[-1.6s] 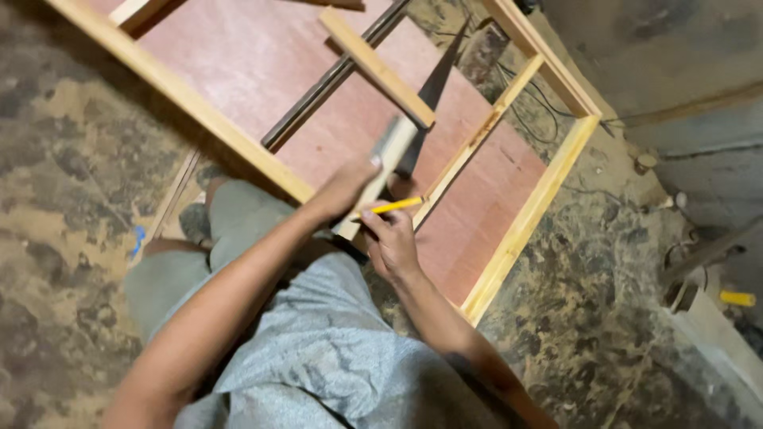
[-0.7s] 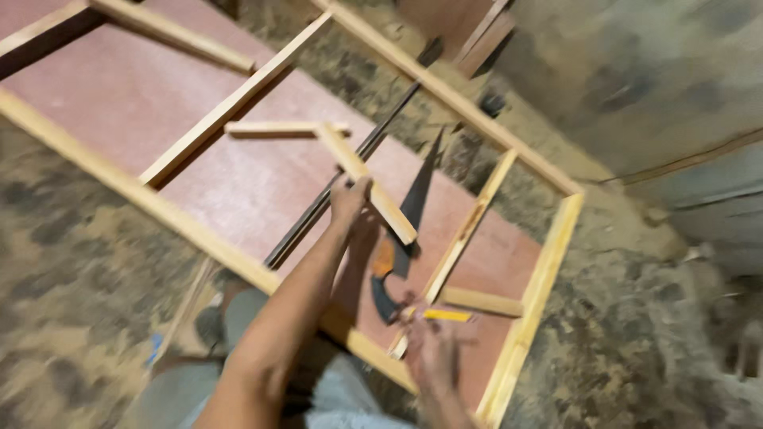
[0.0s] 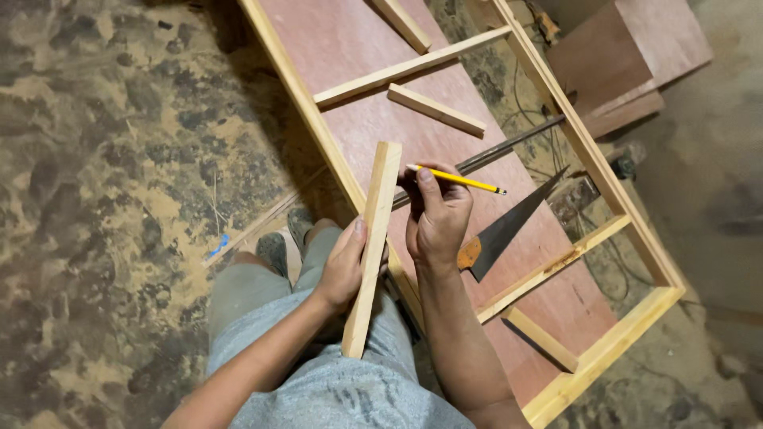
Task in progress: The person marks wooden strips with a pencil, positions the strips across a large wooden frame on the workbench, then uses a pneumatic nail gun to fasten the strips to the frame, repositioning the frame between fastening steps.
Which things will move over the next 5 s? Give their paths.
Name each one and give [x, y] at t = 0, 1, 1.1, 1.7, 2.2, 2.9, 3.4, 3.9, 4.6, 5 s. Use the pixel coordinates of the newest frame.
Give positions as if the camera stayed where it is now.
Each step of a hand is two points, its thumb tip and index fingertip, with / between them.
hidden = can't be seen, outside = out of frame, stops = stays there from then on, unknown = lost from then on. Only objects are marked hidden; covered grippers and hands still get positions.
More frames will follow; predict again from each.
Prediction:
yellow pencil: [458, 180] [462, 189] [466, 183] [450, 166] [450, 157] [450, 156] [441, 175] [435, 202] [430, 244] [424, 270]
left hand: [359, 219]/[386, 229] [355, 223]/[382, 224] [351, 210]/[375, 225] [359, 213]/[384, 227] [363, 211]/[394, 218] [365, 210]/[396, 204] [362, 207]/[390, 198] [361, 204]/[391, 199] [359, 206]/[385, 209] [356, 206]/[382, 207]
right hand: [423, 171]/[421, 164] [432, 181]/[429, 176] [434, 174]/[431, 169] [417, 159]/[412, 153] [413, 151]/[411, 142] [411, 149]/[408, 142] [402, 168]/[401, 162] [396, 194]/[393, 188] [391, 239]/[389, 233] [385, 266]/[384, 261]

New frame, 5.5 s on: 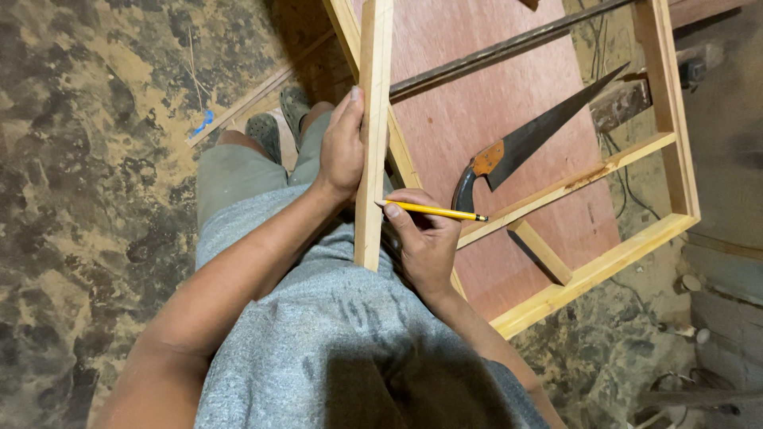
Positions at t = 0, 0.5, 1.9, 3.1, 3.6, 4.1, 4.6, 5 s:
yellow pencil: [432, 211] [425, 224] [453, 243] [487, 177] [532, 99] [541, 97] [538, 65] [540, 65]
tan wooden strip: [373, 129] [363, 136] [386, 99] [514, 158] stops
pale wooden strip: hidden hidden hidden outside [428, 60] [384, 152] [388, 163] [389, 161]
left hand: [355, 91]/[383, 103] [343, 94]/[369, 115] [405, 66]/[391, 60] outside [368, 75]/[392, 110] [355, 127]/[381, 168] [359, 142]/[381, 171] [361, 144]/[384, 173]
right hand: [390, 205]/[388, 199] [383, 223]/[381, 219] [417, 234]/[416, 228] [456, 165]/[454, 160] [497, 83]/[497, 73] [501, 74]/[500, 62] [489, 40]/[488, 26] [486, 37]/[486, 23]

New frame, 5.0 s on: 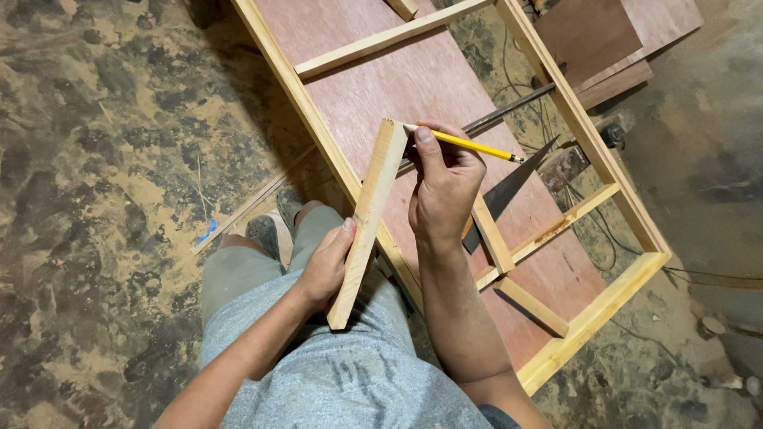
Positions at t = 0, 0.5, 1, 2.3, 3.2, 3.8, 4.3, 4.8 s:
yellow pencil: [465, 144] [463, 144] [451, 170] [415, 224] [410, 248] [421, 260] [415, 222] [425, 166]
pale wooden strip: [367, 224] [368, 224] [369, 220] [354, 177] [344, 162] [347, 148] [396, 146] [412, 126]
left hand: [349, 221]/[371, 243] [349, 223]/[370, 248] [348, 221]/[371, 245] [332, 188]/[364, 213] [324, 149]/[363, 183] [346, 139]/[356, 149] [403, 162]/[388, 153] outside
right hand: [423, 132]/[422, 124] [422, 131]/[420, 123] [409, 156]/[406, 149] [367, 220]/[367, 213] [365, 242]/[366, 236] [384, 263]/[382, 262] [386, 220]/[382, 220] [399, 157]/[395, 158]

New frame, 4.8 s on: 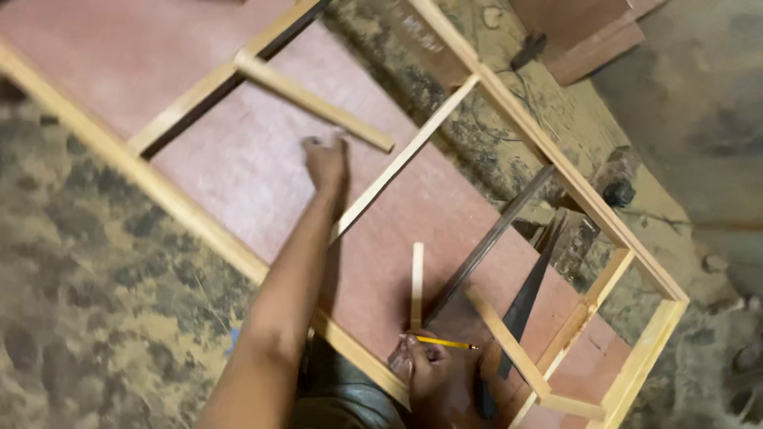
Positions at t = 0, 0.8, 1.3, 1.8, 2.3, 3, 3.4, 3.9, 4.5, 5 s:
yellow pencil: [441, 342] [476, 179] [432, 109] [417, 104] [346, 180] [288, 236] [265, 262] [258, 287] [290, 300] [370, 310]
long wide wooden strip: [314, 101] [315, 243] [254, 206] [242, 209] [228, 207] [223, 130] [191, 97] [134, 78] [165, 72] [297, 198]
left hand: [340, 128]/[317, 136] [308, 217]/[346, 217] [247, 178]/[300, 170] [233, 183]/[290, 169] [222, 179]/[283, 178] [208, 115]/[272, 111] [187, 72]/[257, 71] outside outside [308, 161]/[299, 165]
right hand: [412, 338]/[407, 335] [433, 151]/[438, 141] [370, 64]/[377, 50] [352, 52]/[358, 41] [286, 138]/[298, 129] [222, 200]/[235, 193] [199, 225]/[210, 217] [199, 253]/[208, 244] [244, 288]/[248, 281] [342, 294]/[338, 297]

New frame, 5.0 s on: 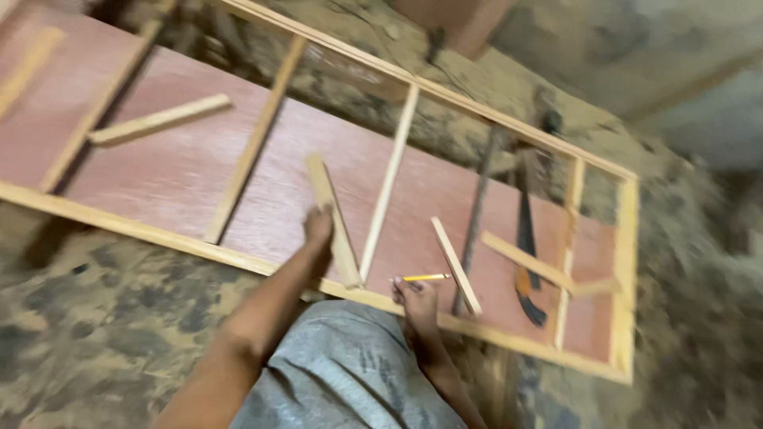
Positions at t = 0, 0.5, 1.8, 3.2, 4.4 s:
yellow pencil: [422, 278] [402, 236] [356, 95] [317, 121] [294, 168]
long wide wooden strip: [335, 222] [354, 230] stops
wooden strip with gray side: [160, 120] [160, 120] [256, 151] [242, 147] [246, 119]
left hand: [331, 193]/[322, 200] [262, 170]/[255, 165] [246, 158]/[264, 148] [230, 151]/[258, 136] [237, 124]/[265, 113]
right hand: [397, 276]/[395, 280] [379, 239]/[378, 241] [325, 78]/[328, 73] [283, 100]/[285, 94] [260, 152]/[264, 146]

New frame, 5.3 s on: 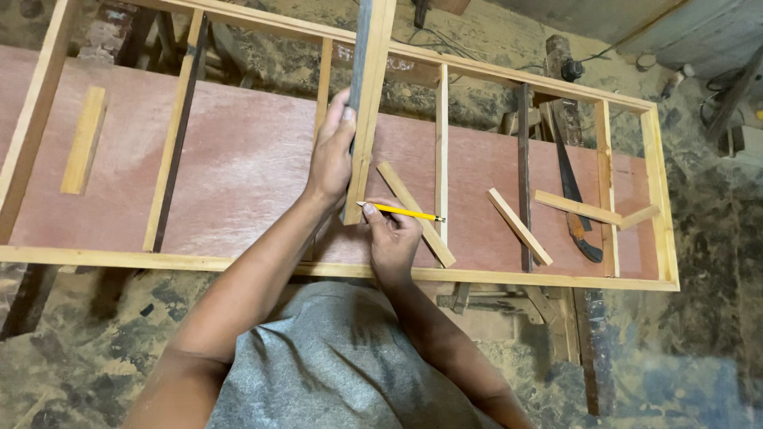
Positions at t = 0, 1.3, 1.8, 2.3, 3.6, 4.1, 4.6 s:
yellow pencil: [401, 211] [271, 203] [292, 140] [320, 130] [260, 119] [224, 130] [206, 142]
wooden strip with gray side: [367, 105] [254, 187] stops
light yellow wooden strip: [83, 141] [83, 141] [242, 171] [253, 184] [211, 158] [184, 129] [183, 103]
left hand: [351, 110]/[364, 91] [107, 149]/[81, 136] [221, 189]/[230, 182] [228, 185]/[252, 186] [178, 155]/[213, 166] [149, 125]/[185, 129] [144, 102]/[171, 94]
right hand: [366, 207]/[366, 201] [244, 207]/[246, 207] [266, 137]/[264, 138] [288, 113]/[289, 109] [225, 101]/[230, 96] [187, 117]/[191, 113] [166, 129]/[173, 125]

